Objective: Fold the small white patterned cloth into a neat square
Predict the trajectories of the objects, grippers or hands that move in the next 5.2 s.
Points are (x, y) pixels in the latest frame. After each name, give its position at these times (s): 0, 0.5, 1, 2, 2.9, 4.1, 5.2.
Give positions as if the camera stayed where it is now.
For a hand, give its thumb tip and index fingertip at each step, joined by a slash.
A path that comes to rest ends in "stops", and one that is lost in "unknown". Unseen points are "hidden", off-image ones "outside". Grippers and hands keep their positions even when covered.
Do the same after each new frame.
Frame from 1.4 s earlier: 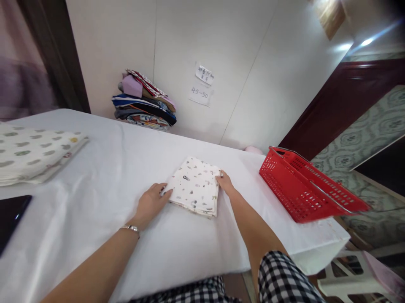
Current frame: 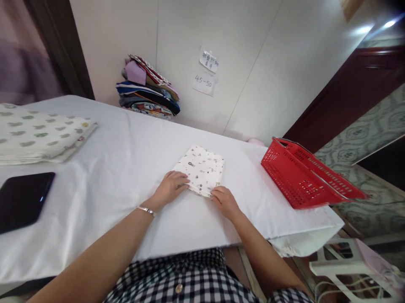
right hand: (212, 196)/(209, 196) (216, 192)/(211, 194) (213, 197)/(210, 197) (216, 195)/(212, 193) (220, 189)/(214, 187) (216, 195)/(211, 194) (216, 193)/(211, 191)

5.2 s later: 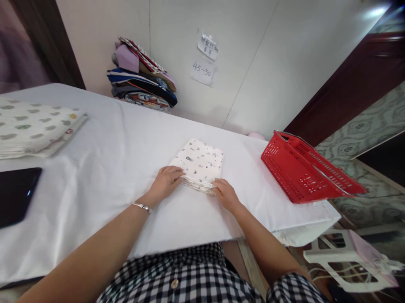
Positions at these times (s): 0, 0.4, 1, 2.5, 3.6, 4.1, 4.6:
right hand: (215, 188)/(209, 186) (213, 190)/(208, 189) (210, 191)/(209, 190) (204, 188)/(202, 185) (208, 189)/(204, 186) stops

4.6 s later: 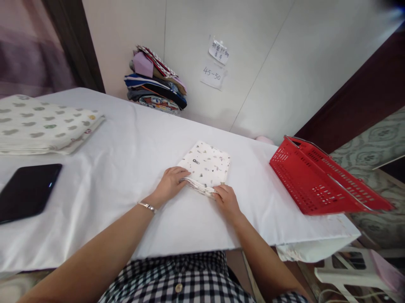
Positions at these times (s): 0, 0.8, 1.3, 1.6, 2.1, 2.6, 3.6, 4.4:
left hand: (187, 179)/(192, 175) (193, 182)/(196, 181) (192, 183)/(196, 183) (194, 187)/(200, 183) (195, 186)/(200, 185) (196, 186)/(201, 185) (195, 186)/(200, 185) (187, 178)/(190, 182)
right hand: (214, 193)/(211, 189) (215, 193)/(210, 192) (215, 195)/(209, 193) (216, 195)/(209, 192) (210, 198)/(203, 187) (206, 198)/(204, 184) (207, 198)/(204, 187) (197, 197)/(197, 182)

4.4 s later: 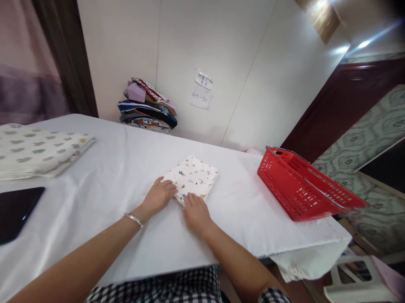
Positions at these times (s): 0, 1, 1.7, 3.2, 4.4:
small white patterned cloth: (190, 180) (187, 182) (180, 179) stops
left hand: (175, 193)/(178, 196) (172, 200)/(172, 204) (166, 190)/(167, 191) (168, 194)/(170, 194) (169, 191)/(168, 195)
right hand: (185, 212)/(185, 197) (211, 177)/(212, 179) (195, 189)/(192, 192) (195, 194)/(190, 193) (196, 193)/(192, 196)

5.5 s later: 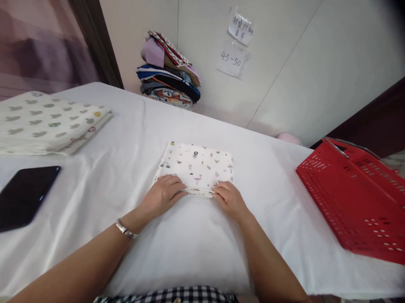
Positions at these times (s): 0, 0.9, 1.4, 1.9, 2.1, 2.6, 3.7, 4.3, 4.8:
right hand: (216, 194)/(211, 193) (216, 193)/(211, 192) (222, 195)/(216, 190) (230, 197)/(226, 191) (234, 195)/(229, 191) (235, 193)/(232, 196) (236, 198)/(236, 195) (236, 197)/(238, 196) (235, 198)/(239, 196)

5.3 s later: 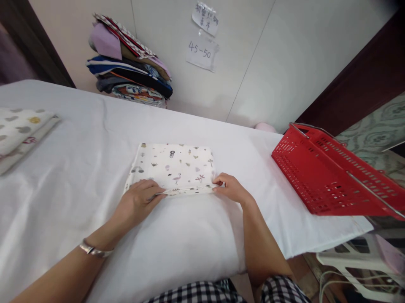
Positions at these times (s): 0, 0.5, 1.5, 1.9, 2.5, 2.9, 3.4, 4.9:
small white patterned cloth: (173, 170) (173, 170) (172, 170) (173, 171) (173, 171) (174, 174) (174, 178) (175, 178)
left hand: (164, 194)/(164, 193) (163, 194)/(164, 193) (164, 194)/(164, 195) (164, 194)/(164, 196) (163, 194)/(163, 197) (155, 197)/(159, 199) (128, 191)/(126, 200) (126, 198)/(125, 204)
right hand: (215, 189)/(214, 187) (217, 189)/(219, 188) (211, 189)/(204, 188) (201, 191)/(195, 192) (181, 200)/(172, 192) (171, 201)/(162, 193) (169, 205)/(157, 195) (171, 202)/(159, 194)

